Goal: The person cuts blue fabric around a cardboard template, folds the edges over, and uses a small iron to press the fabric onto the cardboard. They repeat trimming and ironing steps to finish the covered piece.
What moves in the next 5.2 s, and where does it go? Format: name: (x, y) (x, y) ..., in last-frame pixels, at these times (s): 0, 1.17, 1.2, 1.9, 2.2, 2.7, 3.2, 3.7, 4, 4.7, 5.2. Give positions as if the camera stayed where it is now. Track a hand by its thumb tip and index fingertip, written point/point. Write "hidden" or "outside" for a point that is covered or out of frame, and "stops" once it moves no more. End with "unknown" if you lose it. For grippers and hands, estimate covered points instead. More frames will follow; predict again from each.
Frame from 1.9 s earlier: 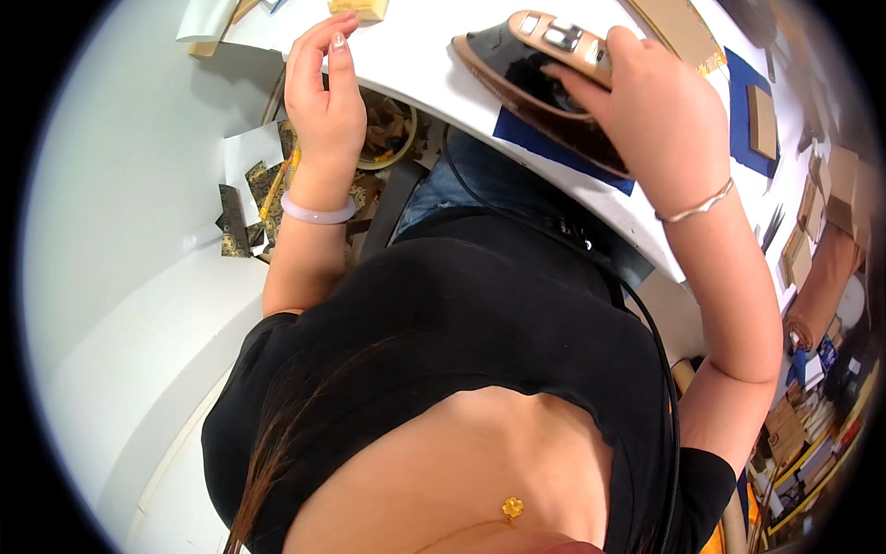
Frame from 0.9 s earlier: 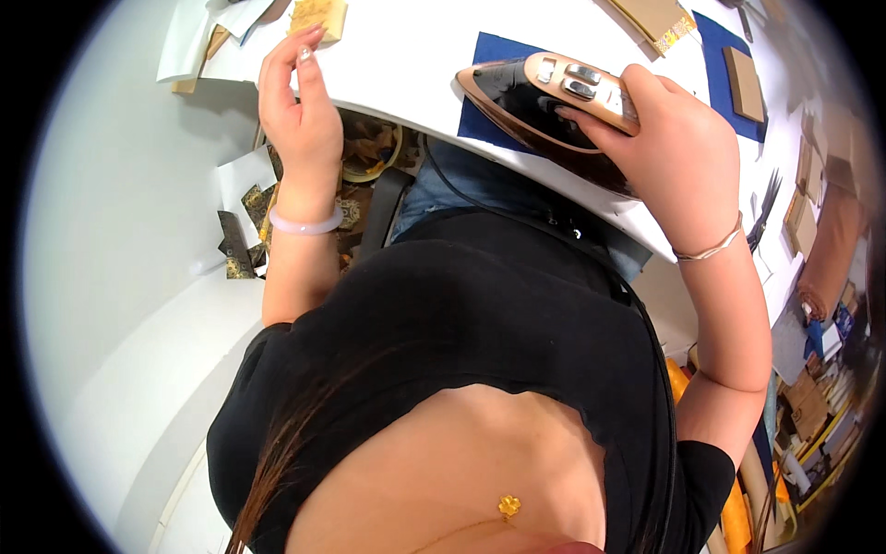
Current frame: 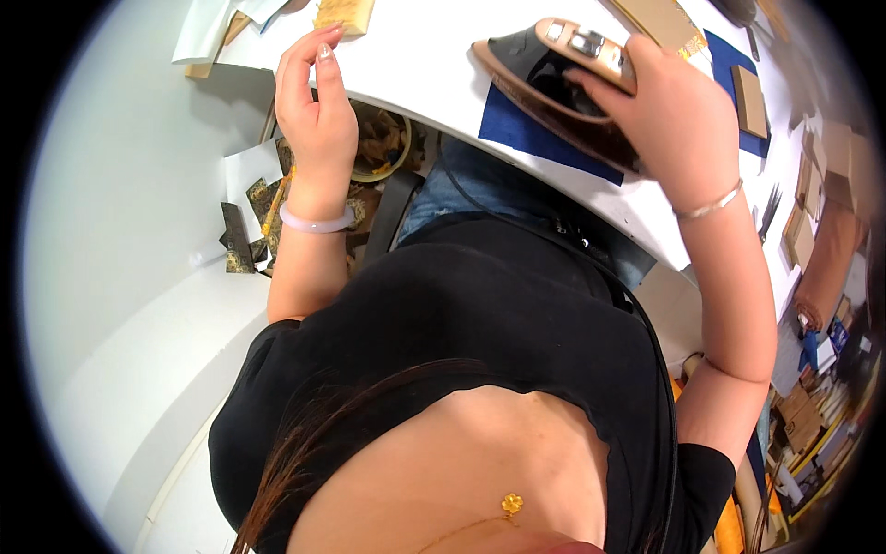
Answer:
black and copper iron: (565, 86) (584, 141) (587, 146) (546, 60) (536, 97) (574, 71) (573, 140) (783, 169) (793, 192) (787, 196) (807, 121)
blue fabric with cardboard backing: (533, 133) (533, 133) (533, 133) (533, 133) (533, 133) (533, 133) (533, 133) (567, 109) (563, 116) (563, 135) (563, 126)
left hand: (323, 53)/(337, 33) (344, 33)/(360, 14) (345, 34)/(360, 15) (336, 49)/(349, 33) (333, 47)/(344, 32) (333, 47)/(345, 29) (379, 55)/(396, 35) (535, 52)/(538, 37) (578, 63)/(559, 60) (562, 113)/(573, 73) (560, 186)/(599, 153)
right hand: (590, 79)/(638, 81) (622, 154)/(665, 153) (621, 160)/(662, 156) (549, 31)/(610, 41) (561, 87)/(610, 86) (582, 51)/(635, 50) (611, 153)/(646, 142) (815, 228)/(829, 225) (819, 242)/(827, 248) (813, 243)/(819, 256) (843, 158)/(850, 166)

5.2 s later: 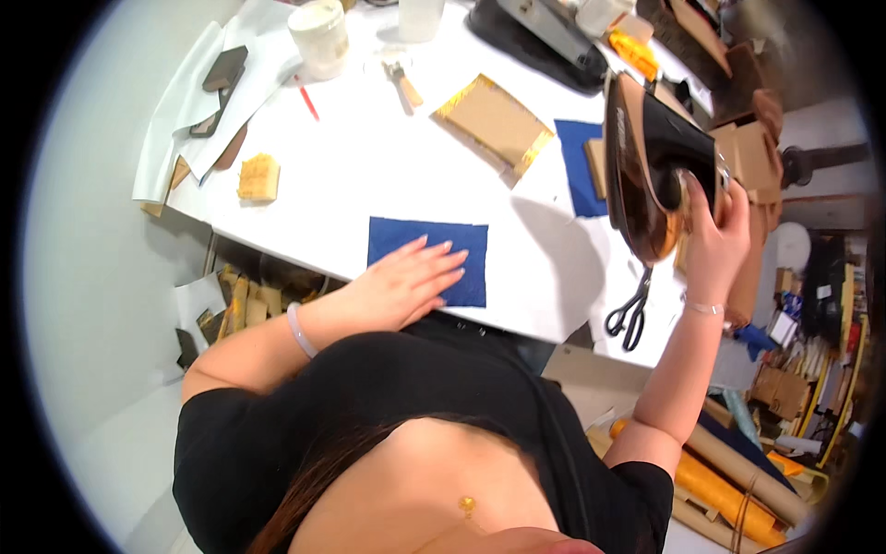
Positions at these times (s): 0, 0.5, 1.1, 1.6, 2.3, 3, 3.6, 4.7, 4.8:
black and copper iron: (656, 163) (564, 6) (555, 21) (550, 48) stops
blue fabric with cardboard backing: (428, 258) (430, 257) (430, 257) (430, 257) (427, 258) (424, 267) (421, 274) (454, 262) (452, 261)
left hand: (435, 305)/(459, 272) (440, 318)/(465, 275) (434, 315)/(462, 278) (428, 314)/(459, 275) (422, 314)/(437, 270) (401, 303)/(428, 281) (395, 307)/(417, 290) (421, 253)/(429, 241) (420, 252)/(427, 241)
right hand: (695, 181)/(709, 181) outside (580, 7)/(602, 6) (505, 179)/(510, 129) (465, 310)/(466, 276) (464, 317)/(458, 287) (461, 317)/(456, 295) (493, 249)/(490, 243) (490, 250)/(487, 244)

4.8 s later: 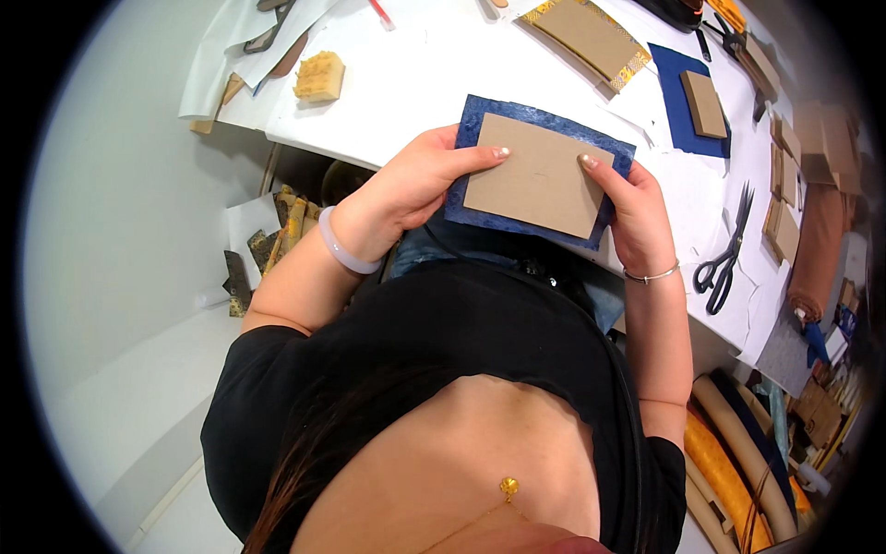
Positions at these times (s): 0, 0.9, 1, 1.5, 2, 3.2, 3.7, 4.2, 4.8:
blue fabric with cardboard backing: (540, 172) (513, 111) (513, 102) (505, 108) stops
left hand: (507, 150)/(513, 145) (457, 128)/(494, 118) (457, 117)/(496, 107) (449, 124)/(485, 115) (449, 130)/(482, 115) (466, 142)/(489, 106) (466, 138)/(492, 106) (462, 134)/(490, 105) (471, 140)/(492, 110)
right hand: (586, 161)/(581, 158) (571, 148)/(568, 140) (566, 138)/(565, 134) (547, 148)/(542, 136) (536, 172)/(528, 132) (506, 153)/(510, 110) (524, 160)/(528, 112) (509, 173)/(527, 119) (512, 168)/(527, 120)

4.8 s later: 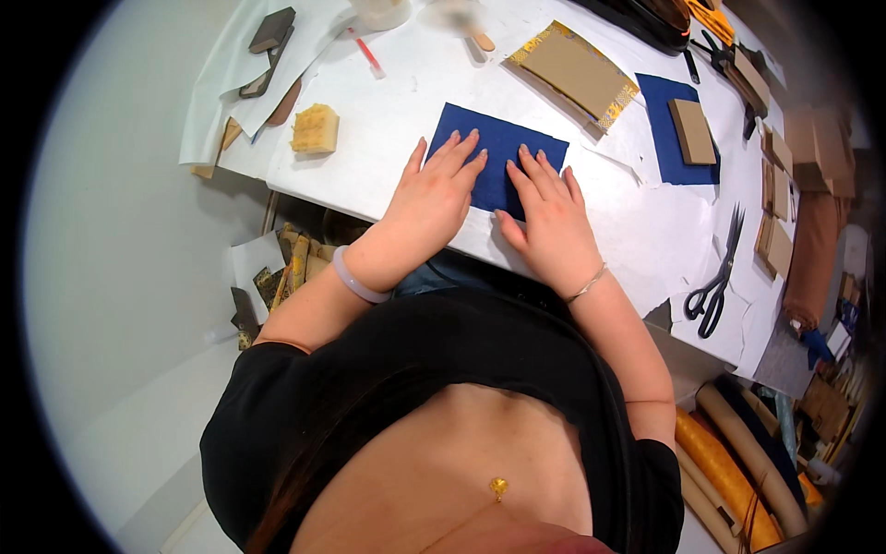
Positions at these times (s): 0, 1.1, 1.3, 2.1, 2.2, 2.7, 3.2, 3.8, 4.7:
left hand: (463, 188)/(482, 156) (462, 181)/(472, 152) (448, 167)/(458, 141) (421, 156)/(421, 118) (421, 156)/(420, 116) (425, 156)/(430, 120) (425, 155)/(430, 120) unknown
right hand: (504, 215)/(516, 165) (543, 196)/(557, 157) (568, 187)/(577, 149) (620, 175)/(630, 155) (620, 177)/(632, 156) (620, 179)/(628, 158) (621, 177)/(624, 158) (614, 177)/(619, 158) (610, 179)/(620, 161)

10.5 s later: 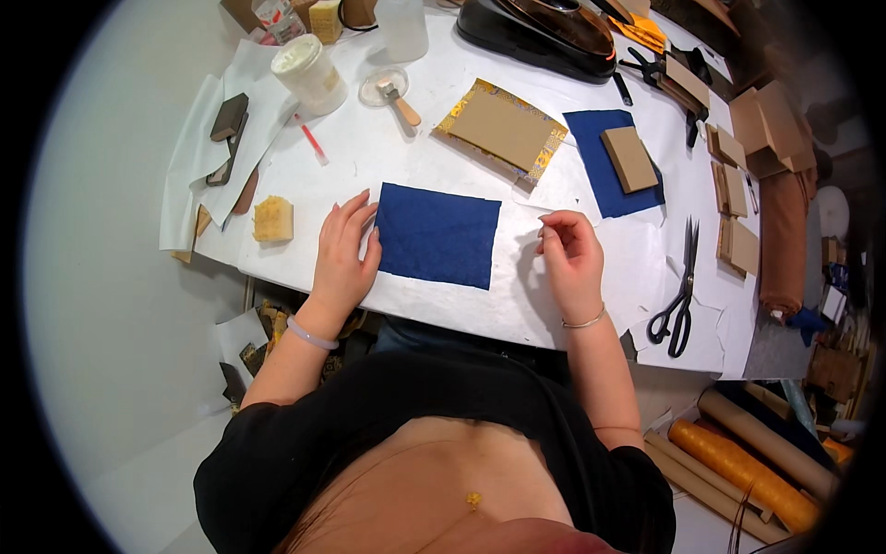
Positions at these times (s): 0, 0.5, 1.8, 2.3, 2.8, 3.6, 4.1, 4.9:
right hand: (545, 233)/(544, 221) (548, 229)/(543, 220) (546, 226)/(548, 216) (545, 230)/(551, 217) (544, 233)/(549, 220) (545, 227)/(553, 217) (546, 226)/(550, 217) (631, 37)/(644, 24)

